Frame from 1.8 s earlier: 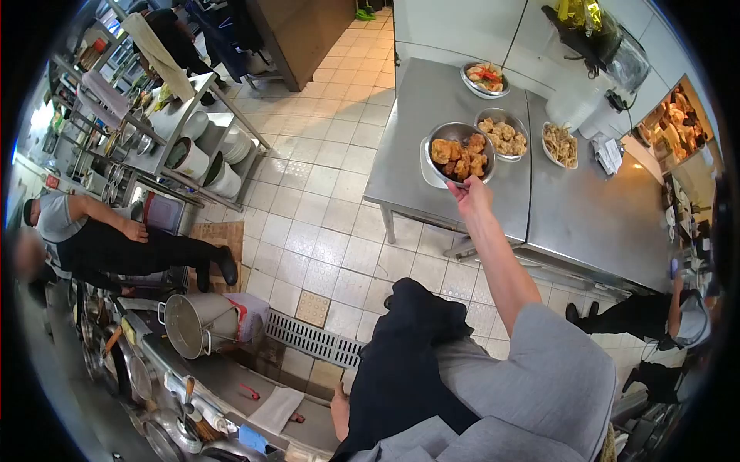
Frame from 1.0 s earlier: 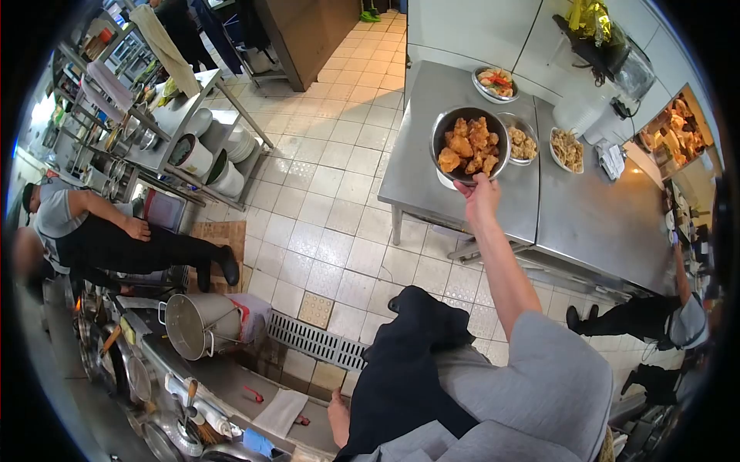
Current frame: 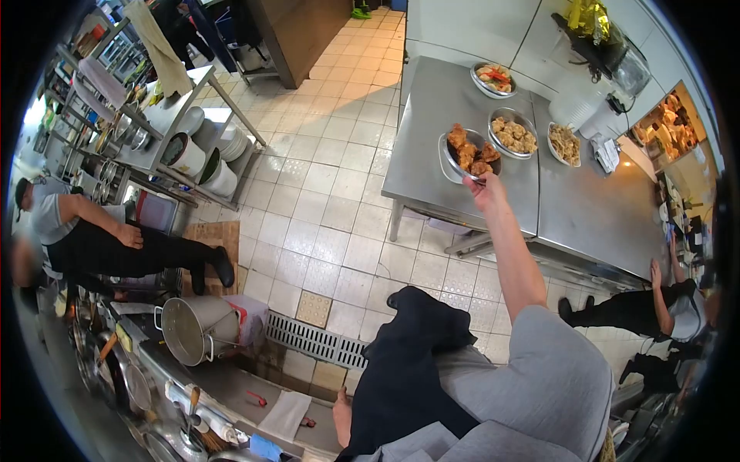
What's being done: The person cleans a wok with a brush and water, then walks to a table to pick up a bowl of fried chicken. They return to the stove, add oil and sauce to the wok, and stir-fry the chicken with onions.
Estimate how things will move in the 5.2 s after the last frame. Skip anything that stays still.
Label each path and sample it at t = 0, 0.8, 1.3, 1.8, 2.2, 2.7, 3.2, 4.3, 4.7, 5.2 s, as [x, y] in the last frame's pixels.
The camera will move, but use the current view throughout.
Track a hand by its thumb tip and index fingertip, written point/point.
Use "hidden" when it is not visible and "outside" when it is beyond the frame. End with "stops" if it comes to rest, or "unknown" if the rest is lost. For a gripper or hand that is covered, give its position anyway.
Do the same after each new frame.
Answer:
long steel ladle with wooden handle: [191, 423] [191, 423] [190, 426] outside outside outside outside outside stops
left hand: [355, 398]/[342, 387] [353, 428]/[347, 429] [346, 449]/[350, 450] [385, 443]/[393, 440] [426, 433]/[430, 429] [443, 406]/[442, 402] [448, 428]/[449, 424] [474, 423]/[470, 420] [476, 453]/[474, 450] outside
right hand: [479, 176]/[476, 171] [287, 266]/[294, 276] [198, 408]/[190, 403] outside outside outside outside outside unknown

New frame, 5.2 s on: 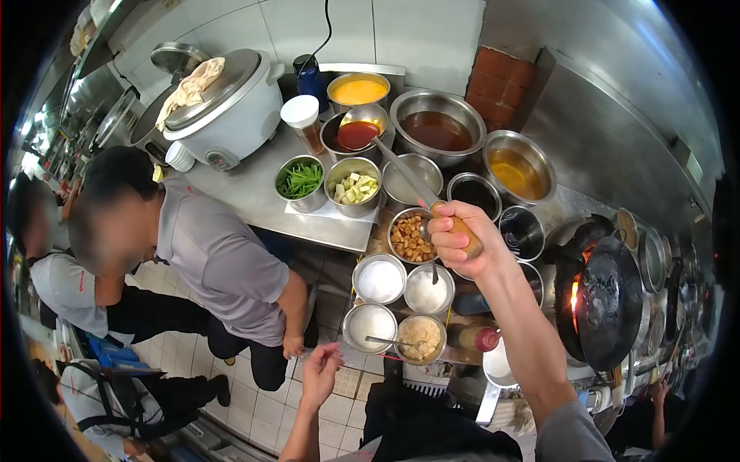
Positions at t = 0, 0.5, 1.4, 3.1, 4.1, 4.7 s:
long steel ladle with wooden handle: [404, 171] [408, 171] [418, 171] [608, 378] [597, 376] [596, 372]
left hand: [336, 354]/[338, 346] [339, 350]/[341, 341] [351, 332]/[354, 323] [511, 213]/[496, 199] [455, 256]/[450, 249] [461, 239]/[454, 236]

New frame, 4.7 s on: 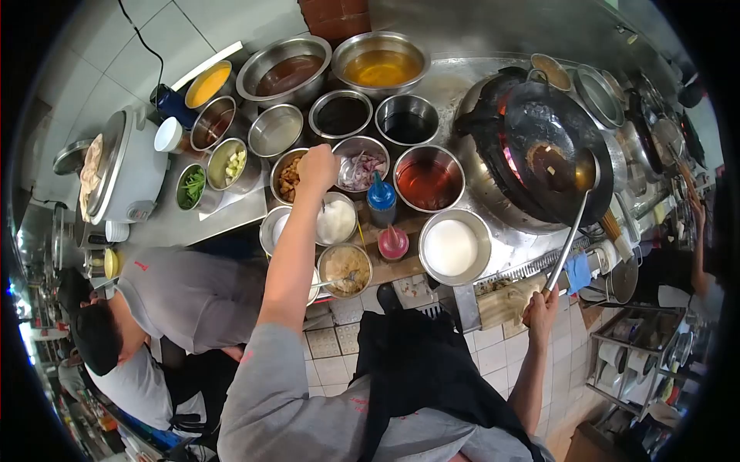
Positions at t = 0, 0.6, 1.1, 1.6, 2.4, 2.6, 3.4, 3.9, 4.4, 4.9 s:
long steel ladle with wooden handle: [572, 231] [572, 229] [554, 203] stops
small steel pot of chopped red onion: [360, 164] [357, 150] [328, 105] [568, 307] [626, 391] [640, 394] hidden hidden hidden hidden
left hand: [333, 158]/[327, 159] [322, 149]/[320, 149] [292, 118]/[288, 117] unknown
right hand: [537, 295]/[550, 276] [543, 290]/[551, 276] [555, 274]/[572, 260] unknown

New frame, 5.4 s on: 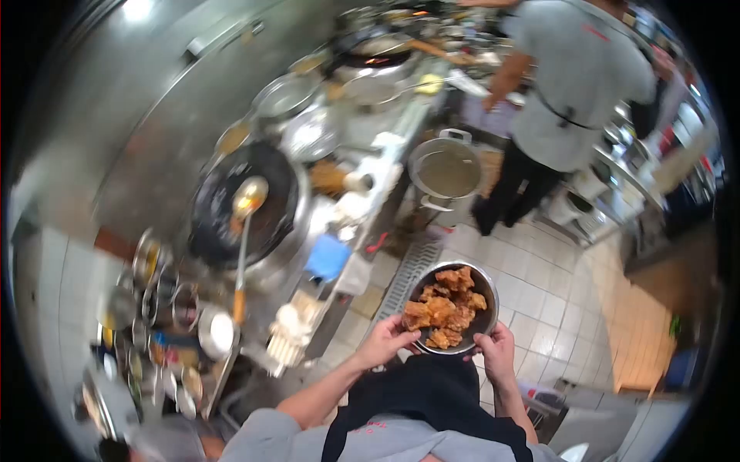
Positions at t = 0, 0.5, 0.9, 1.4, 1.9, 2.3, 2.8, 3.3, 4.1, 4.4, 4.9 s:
steel mixing bowl: [452, 307] [272, 294] [268, 390] [264, 380] [248, 359] [258, 355] [266, 362] [264, 354] [250, 367] stops
long steel ladle with wooden handle: [243, 248] [243, 248] [245, 253] [279, 192] [282, 201] [281, 213] [282, 234] [286, 222] [305, 158] [265, 270] [264, 314]
fried chicken pieces: [445, 307] [270, 301] [272, 393] [268, 385] [254, 366] [265, 361] [273, 368] [272, 362] [259, 373] [261, 370] [262, 365]
left hand: [419, 333]/[426, 321] [278, 327]/[271, 323] [296, 408]/[286, 411] [281, 403]/[275, 403] [264, 383]/[258, 381] [276, 377]/[269, 377] [283, 383]/[276, 384] [279, 375]/[273, 376] [266, 380]/[262, 381] stops
right hand: [478, 335]/[477, 329] [303, 261]/[299, 279] [230, 287]/[233, 299] [296, 226]/[299, 221] [302, 215]/[300, 211] [312, 215]/[307, 213] [317, 232]/[312, 232] [322, 203]/[311, 217] [337, 188]/[329, 181] [308, 271]/[291, 264] [298, 313]/[278, 302]

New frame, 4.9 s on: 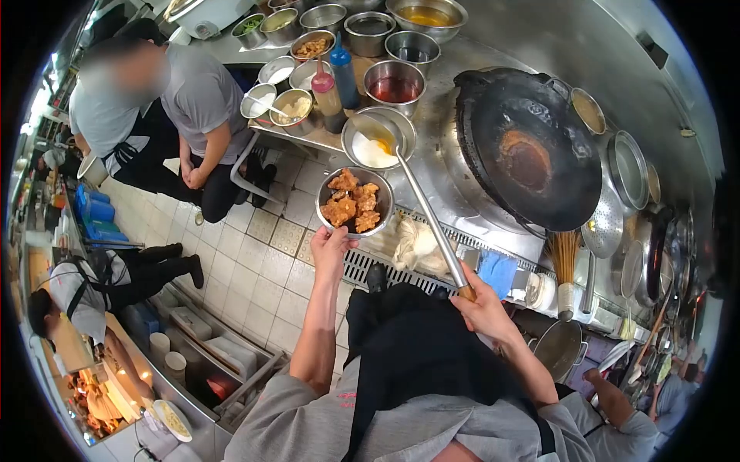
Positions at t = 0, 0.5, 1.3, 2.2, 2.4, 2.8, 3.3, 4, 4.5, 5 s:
steel mixing bowl: [354, 201] [354, 202] [407, 204] [557, 165] [568, 158] [575, 171] [306, 382] [221, 456] stops
long steel ladle with wooden handle: [421, 203] [429, 202] [571, 225] [586, 249] [588, 246] [578, 255] [561, 265] [561, 272] [581, 265] [577, 247]
fried chicken pieces: [351, 202] [351, 203] [363, 195] [493, 140] [525, 156] [533, 166] stops
left hand: [344, 227]/[344, 221] [342, 226]/[342, 221] [371, 233]/[370, 224] [533, 168]/[529, 173] [544, 168]/[538, 173] [549, 180]/[542, 182] [312, 386]/[312, 386] [238, 451]/[240, 441] [396, 326]/[391, 318] [413, 305]/[408, 297]
right hand: [455, 301]/[460, 261] [480, 291]/[474, 257] [553, 299]/[563, 272] [574, 316]/[575, 289] [569, 314]/[577, 288] [552, 328]/[570, 302] [542, 308]/[554, 293] [537, 310]/[551, 294] [554, 329]/[563, 310] [565, 310]/[575, 289]

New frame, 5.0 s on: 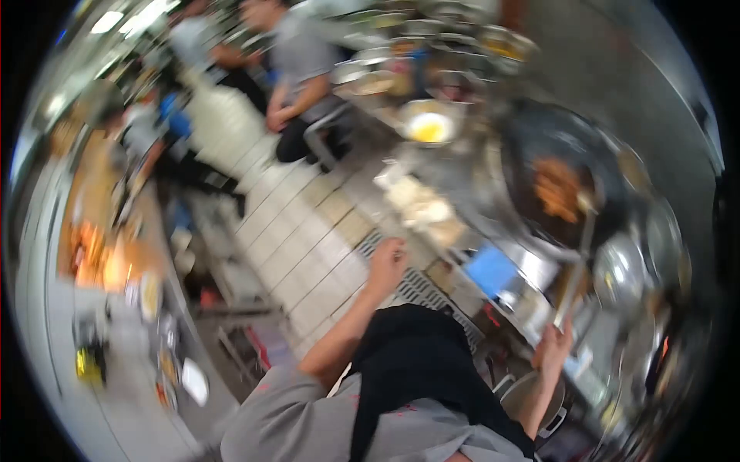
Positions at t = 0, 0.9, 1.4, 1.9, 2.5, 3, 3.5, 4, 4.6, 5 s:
long steel ladle with wooden handle: [577, 263] [590, 242] [582, 240] [584, 265] [569, 270] [579, 282] [573, 284] [578, 243] [574, 238] [561, 202]
black wok: [561, 179] [561, 179] [561, 179] [560, 178] [562, 188] [553, 199] [561, 189] [558, 192] [561, 192] [562, 178]
crumpled white cloth: [419, 203] [429, 209] [435, 218] [517, 223] [506, 222] [478, 249] [499, 226] [498, 240] [508, 234] [513, 218]
fried chicken pieces: [557, 188] [560, 177] [562, 179] [556, 177] [554, 193] [575, 171] [565, 172] [578, 165] [571, 180] [573, 181]
left hand: [403, 252]/[401, 242] [437, 226]/[446, 194] [460, 207]/[461, 208] [533, 207]/[535, 216] [522, 213]/[525, 224] [507, 232]/[512, 240] [514, 220]/[517, 229] [514, 232]/[516, 237] [518, 225]/[521, 230] [527, 206]/[528, 211]
right hand: [549, 326]/[566, 313] [567, 309]/[580, 291] [546, 321]/[562, 304] [513, 347]/[541, 336] [499, 344]/[518, 335] [503, 355]/[521, 346] [502, 361]/[529, 347] [553, 318]/[572, 299] [556, 320]/[575, 299] [528, 291]/[555, 272]

